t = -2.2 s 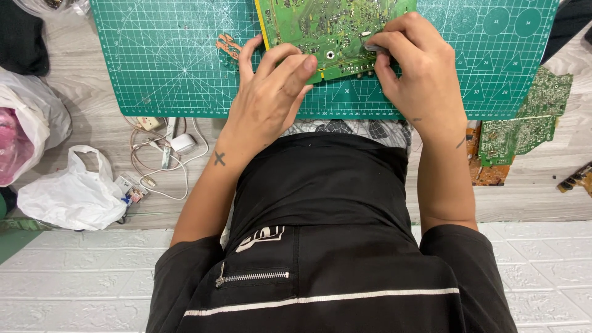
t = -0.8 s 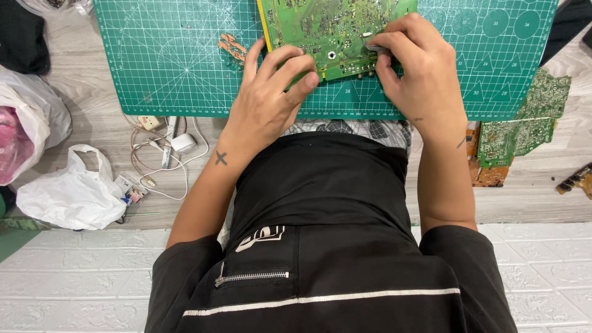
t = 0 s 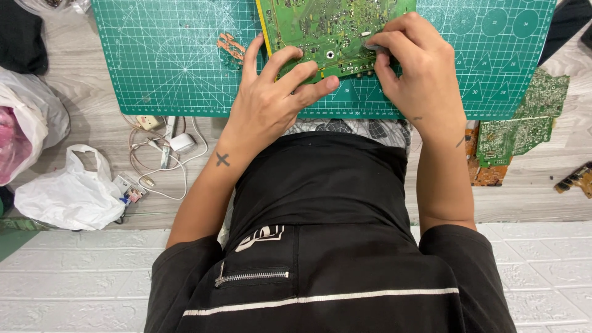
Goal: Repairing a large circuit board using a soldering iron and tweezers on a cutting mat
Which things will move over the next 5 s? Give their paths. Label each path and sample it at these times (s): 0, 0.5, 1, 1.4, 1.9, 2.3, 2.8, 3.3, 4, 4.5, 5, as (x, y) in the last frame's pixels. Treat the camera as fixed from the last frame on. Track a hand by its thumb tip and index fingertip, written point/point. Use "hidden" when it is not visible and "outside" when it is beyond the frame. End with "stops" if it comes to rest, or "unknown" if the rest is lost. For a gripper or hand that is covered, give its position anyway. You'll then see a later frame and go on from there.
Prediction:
curved metal tweezers: (377, 49) (378, 48) (377, 47) (377, 46) (378, 47) (378, 46) (378, 43) (377, 46) (351, 79) (337, 81) (333, 82)
left hand: (315, 88)/(337, 77) (310, 83)/(327, 74) (315, 88)/(332, 79) (313, 85)/(336, 76) (306, 79)/(314, 79) (312, 87)/(332, 77) (312, 85)/(333, 73) (309, 85)/(313, 71) (309, 87)/(307, 69) (308, 89)/(305, 67) (306, 90)/(304, 72)
right hand: (381, 51)/(371, 41) (383, 50)/(372, 42) (381, 49)/(372, 42) (382, 48)/(372, 41) (381, 47)/(372, 40) (383, 47)/(372, 39) (381, 47)/(373, 38) (381, 48)/(372, 40) (356, 75)/(352, 61) (342, 85)/(336, 66) (340, 89)/(332, 69)

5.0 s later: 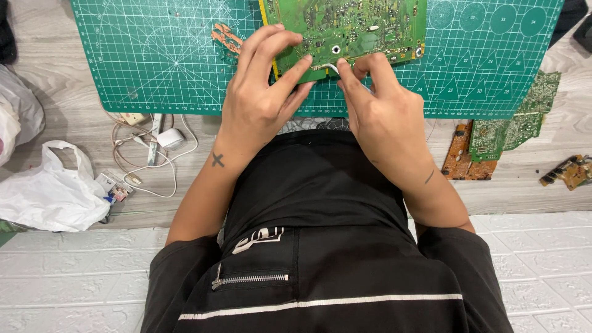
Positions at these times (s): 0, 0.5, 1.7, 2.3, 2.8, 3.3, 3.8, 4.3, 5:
curved metal tweezers: (339, 73) (346, 79) (370, 89) (363, 86) (365, 87) (369, 88) (369, 86) (349, 98) (368, 76)
left hand: (310, 80)/(309, 61) (310, 81)/(310, 61) (287, 71)/(266, 11) (294, 76)/(280, 22) (293, 75)/(279, 22) (298, 76)/(281, 23) (298, 79)/(282, 24) (301, 80)/(284, 25) (302, 80)/(286, 28)
right hand: (346, 80)/(339, 59) (342, 80)/(337, 59) (344, 79)/(353, 79) (344, 77)/(342, 76) (344, 74)/(345, 71) (344, 76)/(343, 72) (342, 79)/(344, 72) (334, 83)/(333, 80) (343, 72)/(336, 67)

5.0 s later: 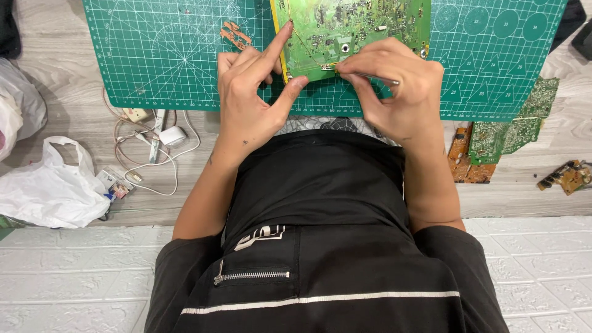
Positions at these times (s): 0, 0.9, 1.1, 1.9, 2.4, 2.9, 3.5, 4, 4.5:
large green circuit board: (350, 30) (351, 28) (353, 27) (357, 27) (356, 26) (351, 26) (359, 25) stops
curved metal tweezers: (372, 77) (385, 80) (388, 78) (370, 88) (369, 88) (367, 97) (393, 88) (408, 79) (401, 88)
left hand: (306, 80)/(292, 29) (315, 60)/(311, 64) (312, 54)/(314, 59) (321, 57)/(315, 59) (318, 51)/(318, 58) (304, 84)/(282, 16) (314, 85)/(306, 53) (320, 85)/(313, 67) (323, 88)/(314, 69)
right hand: (347, 73)/(340, 68) (357, 78)/(362, 69) (361, 77)/(365, 65) (349, 80)/(353, 71) (351, 81)/(353, 71) (350, 85)/(345, 76) (363, 74)/(361, 71) (373, 74)/(371, 62) (369, 73)/(370, 77)

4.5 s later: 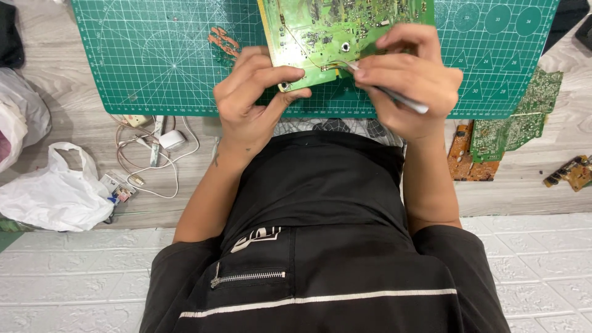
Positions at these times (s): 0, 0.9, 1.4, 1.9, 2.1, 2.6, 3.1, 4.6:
large green circuit board: (346, 31) (342, 31) (333, 31) (327, 30) (326, 31) (322, 29) stops
curved metal tweezers: (387, 90) (377, 96) (358, 100) (346, 95) (340, 96) (330, 96) (334, 97) (329, 91)
left hand: (311, 91)/(301, 73) (309, 88)/(293, 79) (310, 96)/(281, 44) (313, 84)/(282, 39) (312, 82)/(284, 43) (307, 79)/(286, 55) (307, 79)/(285, 53) (307, 79)/(296, 64)
right hand: (355, 76)/(356, 79) (349, 81)/(353, 81) (331, 85)/(334, 84) (325, 85)/(324, 84) (322, 89)/(322, 86) (314, 84)/(313, 83) (318, 80)/(314, 83) (311, 78)/(310, 78)

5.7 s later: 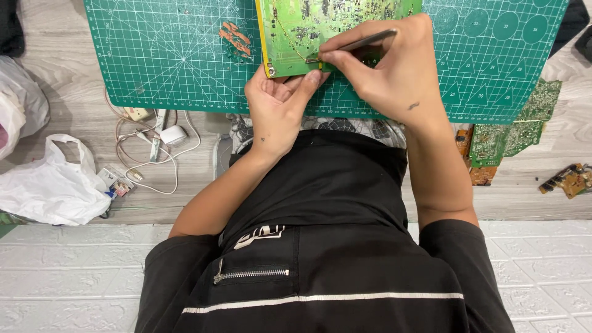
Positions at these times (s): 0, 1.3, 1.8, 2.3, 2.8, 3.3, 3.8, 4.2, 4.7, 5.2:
curved metal tweezers: (356, 44) (344, 61) (346, 59) (347, 59) (347, 62) (347, 64) (334, 60) (332, 56) (342, 53) (327, 54)
left hand: (317, 80)/(308, 57) (300, 73)/(298, 56) (301, 59)/(295, 57) (299, 59)/(296, 56) (301, 57)/(295, 53) (292, 67)/(259, 2) (298, 62)/outside (301, 58)/outside (303, 58)/(282, 0) (303, 60)/outside
right hand: (329, 51)/(324, 41) (325, 64)/(323, 55) (326, 59)/(324, 53) (326, 59)/(323, 52) (329, 59)/(326, 53) (331, 60)/(328, 51) (329, 62)/(325, 51) (331, 58)/(329, 48) (333, 49)/(328, 47) (333, 48)/(329, 51)

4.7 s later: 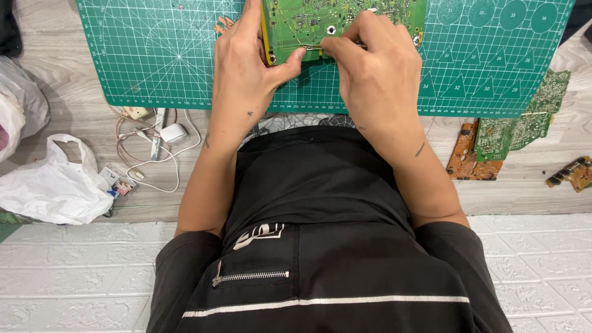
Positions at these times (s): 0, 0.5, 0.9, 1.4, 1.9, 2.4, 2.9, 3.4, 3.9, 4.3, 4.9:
curved metal tweezers: (340, 46) (325, 48) (325, 47) (323, 42) (345, 47) (326, 48) (327, 46) (311, 47) (310, 50) (309, 49) (312, 45)
left hand: (300, 52)/outside (301, 54)/outside (302, 53)/outside (300, 50)/outside (298, 64)/outside (299, 62)/(293, 50) (292, 57)/(287, 42) (268, 57)/(263, 48) (301, 50)/(296, 43) (303, 42)/(299, 40) (298, 44)/(302, 32)
right hand: (331, 43)/(326, 41) (332, 42)/(327, 44) (330, 41)/(328, 43) (333, 39)/(328, 39) (336, 53)/(326, 40) (330, 53)/(320, 42) (337, 48)/(333, 41) (323, 51)/(322, 43) (319, 50)/(317, 45) (317, 46)/(316, 41) (317, 48)/(312, 41)

